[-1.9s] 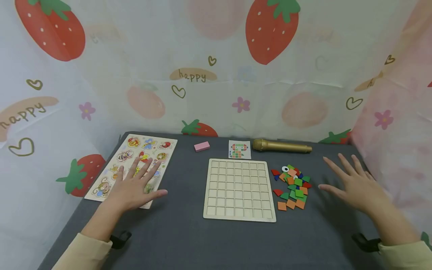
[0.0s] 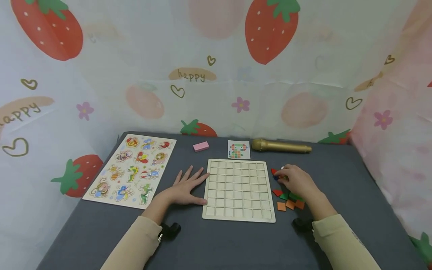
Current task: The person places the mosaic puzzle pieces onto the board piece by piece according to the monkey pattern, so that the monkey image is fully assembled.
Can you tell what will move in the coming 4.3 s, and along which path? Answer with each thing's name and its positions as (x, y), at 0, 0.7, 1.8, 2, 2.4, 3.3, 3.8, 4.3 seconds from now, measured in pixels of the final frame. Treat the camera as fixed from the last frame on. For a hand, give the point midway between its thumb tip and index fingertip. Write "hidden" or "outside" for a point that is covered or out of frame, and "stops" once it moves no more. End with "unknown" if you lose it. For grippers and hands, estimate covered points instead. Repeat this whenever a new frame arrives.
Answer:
blue semicircle tile: (275, 178) (276, 178) (264, 176) (264, 176) (261, 179) stops
right hand: (269, 176) (269, 176) (259, 174) (258, 174) (256, 176) (259, 171) (272, 168) (282, 168)

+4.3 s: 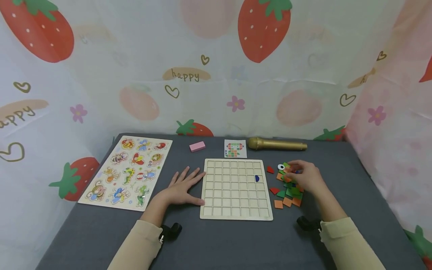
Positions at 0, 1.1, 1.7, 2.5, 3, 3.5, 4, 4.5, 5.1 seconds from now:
orange square tile: (285, 175) (283, 166) (268, 169) (251, 177) stops
right hand: (278, 166) (275, 165) (261, 166) (247, 171) (245, 172) (244, 173) (253, 168) (269, 165) (285, 166)

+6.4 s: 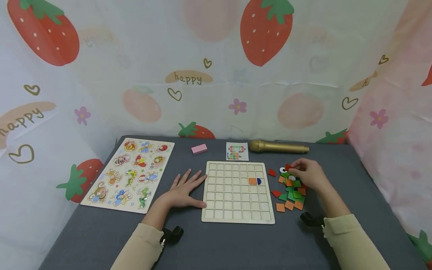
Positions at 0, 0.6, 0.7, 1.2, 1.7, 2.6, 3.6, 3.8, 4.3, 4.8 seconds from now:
red quarter-circle tile: (288, 167) (271, 165) (267, 165) (257, 169) (252, 172) stops
red quarter-circle tile: (273, 173) (273, 173) (273, 173) hidden hidden hidden (272, 172) (273, 171) (270, 172) (259, 180)
right hand: (282, 166) (265, 163) (262, 163) (252, 166) (247, 169) (252, 167) (263, 168) (264, 170) (263, 170) (256, 174)

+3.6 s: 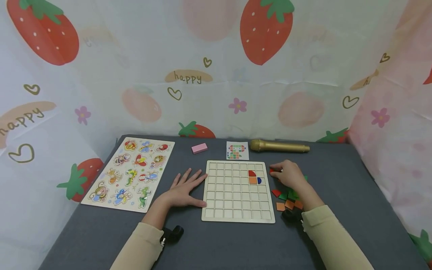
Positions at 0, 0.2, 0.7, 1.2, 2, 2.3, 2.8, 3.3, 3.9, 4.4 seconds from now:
red quarter-circle tile: (273, 171) (274, 170) (270, 171) (259, 179) (253, 187) stops
right hand: (264, 167) (264, 169) (263, 169) (256, 173) (250, 182) (249, 182) (251, 179) (265, 170) (283, 169) (293, 169)

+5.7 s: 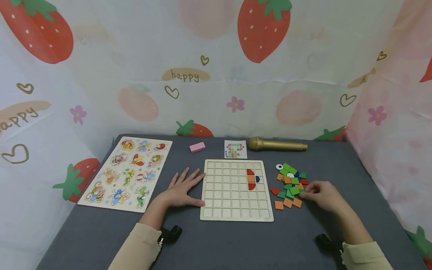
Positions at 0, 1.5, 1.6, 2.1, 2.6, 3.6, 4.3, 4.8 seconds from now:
green square tile: (300, 197) (268, 176) (265, 175) (251, 180) (243, 184) stops
right hand: (294, 190) (264, 171) (261, 172) (247, 175) (239, 178) (250, 175) (275, 169) (281, 172)

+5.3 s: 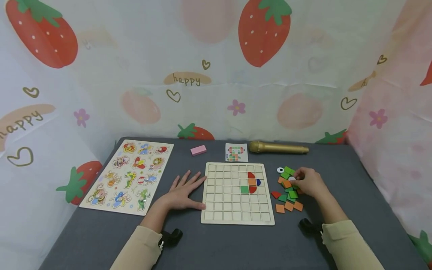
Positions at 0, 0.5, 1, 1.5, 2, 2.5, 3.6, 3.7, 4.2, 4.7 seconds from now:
round white eye tile: (292, 178) (295, 173) (276, 175) (263, 177) (251, 179) (244, 181) stops
right hand: (283, 177) (280, 171) (269, 172) (256, 170) (246, 174) (239, 175) (246, 172) (249, 171) (266, 168) (281, 168)

